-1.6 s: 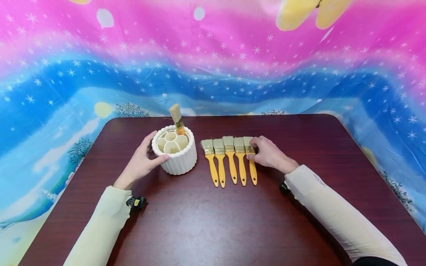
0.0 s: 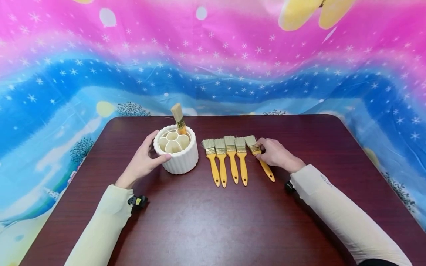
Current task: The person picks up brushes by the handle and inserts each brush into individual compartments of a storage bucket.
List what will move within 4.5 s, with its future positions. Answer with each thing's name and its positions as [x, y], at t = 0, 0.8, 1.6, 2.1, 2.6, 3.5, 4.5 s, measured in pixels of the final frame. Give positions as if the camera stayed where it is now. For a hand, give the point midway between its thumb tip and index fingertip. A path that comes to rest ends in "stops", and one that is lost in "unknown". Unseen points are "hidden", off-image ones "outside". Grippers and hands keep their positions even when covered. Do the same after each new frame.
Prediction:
yellow-handled paintbrush: [260, 157] [262, 155] [264, 155] [265, 155] [265, 154] [266, 153] [266, 150]

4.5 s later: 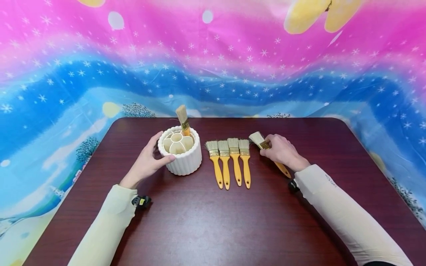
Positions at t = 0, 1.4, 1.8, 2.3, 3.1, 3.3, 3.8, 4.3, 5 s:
yellow-handled paintbrush: [270, 153] [268, 149] [267, 148] [264, 145] [259, 143] [258, 142] [254, 140] [251, 139] [245, 137]
right hand: [266, 147] [265, 143] [264, 142] [261, 139] [256, 138] [255, 138] [252, 136] [248, 135] [242, 133]

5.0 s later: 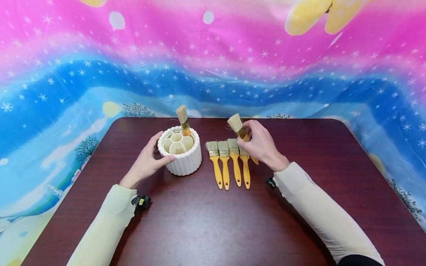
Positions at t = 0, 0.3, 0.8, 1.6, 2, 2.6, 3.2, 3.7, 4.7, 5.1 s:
yellow-handled paintbrush: [245, 137] [243, 136] [239, 135] [234, 134] [230, 133] [225, 131] [219, 128] [216, 127] [211, 124] [207, 122]
right hand: [242, 133] [240, 132] [237, 132] [232, 130] [229, 129] [223, 127] [217, 124] [214, 123] [208, 120] [205, 119]

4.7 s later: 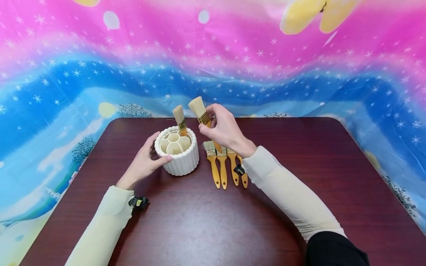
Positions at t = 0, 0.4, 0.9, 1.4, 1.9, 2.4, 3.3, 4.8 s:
yellow-handled paintbrush: [208, 123] [204, 122] [199, 119] [197, 117] [195, 114] [193, 111] [188, 117] [184, 131]
right hand: [205, 120] [201, 119] [197, 116] [194, 113] [192, 108] [192, 105] [188, 111] [183, 123]

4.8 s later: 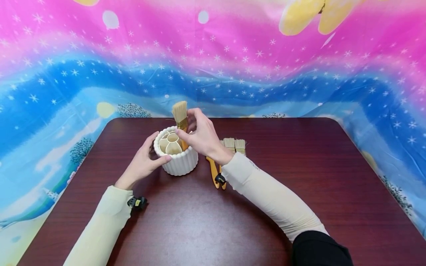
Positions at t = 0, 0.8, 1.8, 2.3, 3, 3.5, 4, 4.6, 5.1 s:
yellow-handled paintbrush: [183, 131] [184, 134] [186, 141] stops
right hand: [182, 123] [183, 125] [183, 132] [184, 135] [186, 136] [190, 135] [195, 134] [204, 134] [213, 132]

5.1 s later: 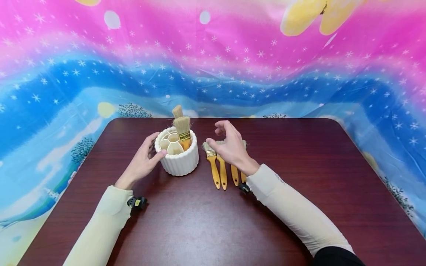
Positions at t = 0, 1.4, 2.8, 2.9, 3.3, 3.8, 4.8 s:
yellow-handled paintbrush: [244, 176] [244, 176] [244, 176] [244, 176] [244, 176] [241, 162] [244, 163]
right hand: [213, 132] [233, 137] [240, 146] [240, 146] [241, 149] [242, 152] [244, 154]

